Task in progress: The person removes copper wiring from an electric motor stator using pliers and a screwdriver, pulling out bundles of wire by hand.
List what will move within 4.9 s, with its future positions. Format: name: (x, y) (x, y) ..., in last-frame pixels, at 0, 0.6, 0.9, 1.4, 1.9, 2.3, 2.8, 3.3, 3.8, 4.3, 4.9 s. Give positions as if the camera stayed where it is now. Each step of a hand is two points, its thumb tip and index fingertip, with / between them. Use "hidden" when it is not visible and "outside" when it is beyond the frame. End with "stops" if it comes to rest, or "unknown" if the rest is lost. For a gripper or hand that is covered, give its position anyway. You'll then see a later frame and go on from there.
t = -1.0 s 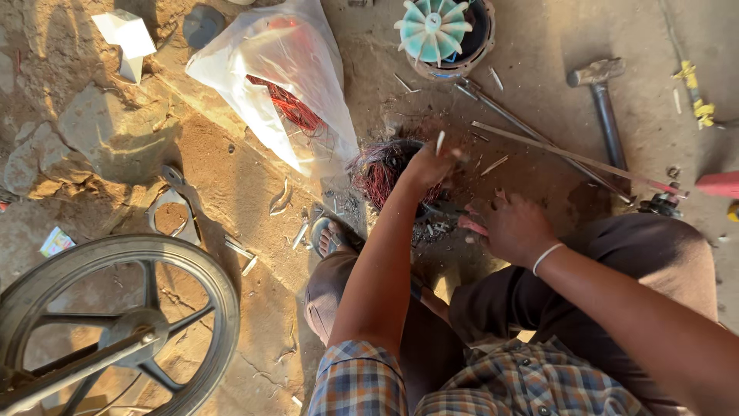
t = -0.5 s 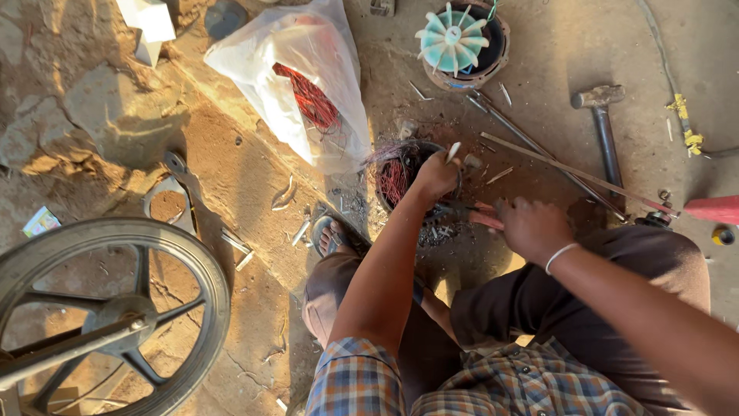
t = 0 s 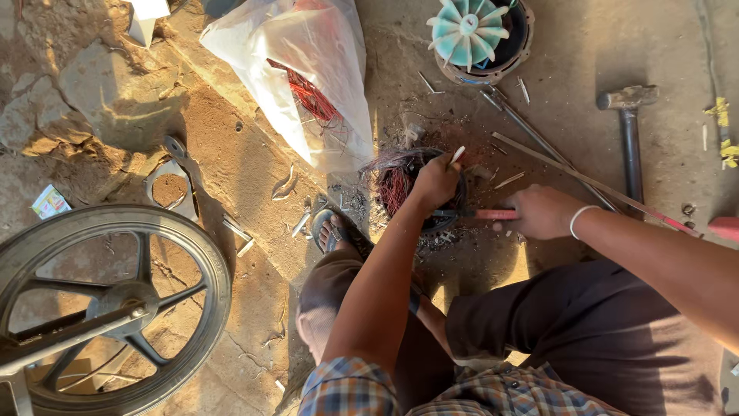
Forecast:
red-handled pliers: (479, 214) (474, 231) (459, 224) (472, 228) (474, 234) (463, 230) (470, 224) (480, 236) (490, 247) (469, 224) (464, 212)
bundle of copper wire: (394, 187) (385, 188) (378, 182) (379, 175) (383, 172) (388, 172) (389, 169) (387, 157) (387, 173) stops
round metal motor stator: (425, 185) (422, 191) (411, 180) (416, 176) (421, 177) (423, 179) (419, 174) (419, 166) (424, 182) (429, 170) (419, 173)
small white cigarette-like stick: (457, 155) (438, 157) (435, 156) (414, 146) (415, 145) (431, 149) (433, 142) (433, 131) (423, 148) (427, 153) (453, 173)
left hand: (455, 166)/(453, 158) (438, 158)/(437, 160) (437, 161)/(435, 164) (421, 154)/(422, 155) (427, 148)/(428, 149) (447, 163)/(446, 173) (453, 155)/(453, 167) (455, 155)/(450, 168) (441, 159)/(436, 175) (439, 165)/(436, 181) (460, 190)/(453, 205)
right hand: (495, 229)/(513, 223) (479, 222)/(477, 213) (468, 232)/(464, 221) (500, 256)/(497, 210) (487, 260)/(488, 218) (492, 250)/(490, 217) (476, 239)/(469, 214) (496, 268)/(495, 280) (504, 274)/(489, 232) (485, 248)/(481, 206) (477, 233)/(465, 195)

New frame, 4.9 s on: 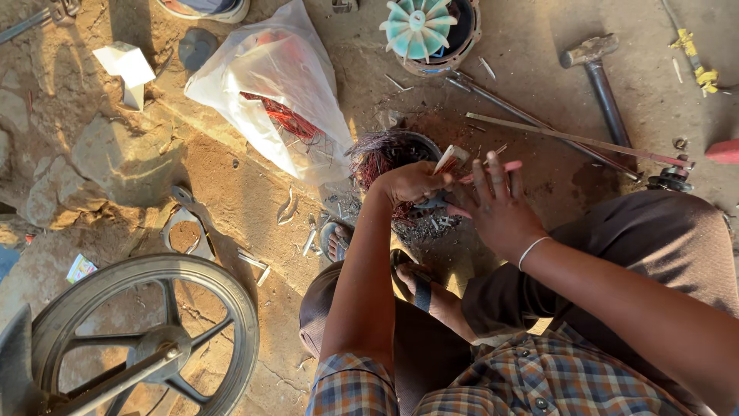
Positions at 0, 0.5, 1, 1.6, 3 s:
red-handled pliers: (455, 194) (451, 208) (459, 211) (465, 211) (498, 182)
bundle of copper wire: (379, 168) (377, 165) (378, 167) (394, 186) (383, 162)
small white cigarette-like stick: (443, 159) (406, 133) (420, 123) (374, 136) (304, 136)
left hand: (452, 175)/(449, 191) (425, 140)/(428, 152) (440, 133)/(442, 153) (404, 145)/(402, 163) (328, 112)/(337, 103)
right hand: (471, 212)/(452, 178) (467, 222)/(472, 193) (462, 225)/(464, 213) (471, 235)/(476, 209) (482, 184)/(511, 160)

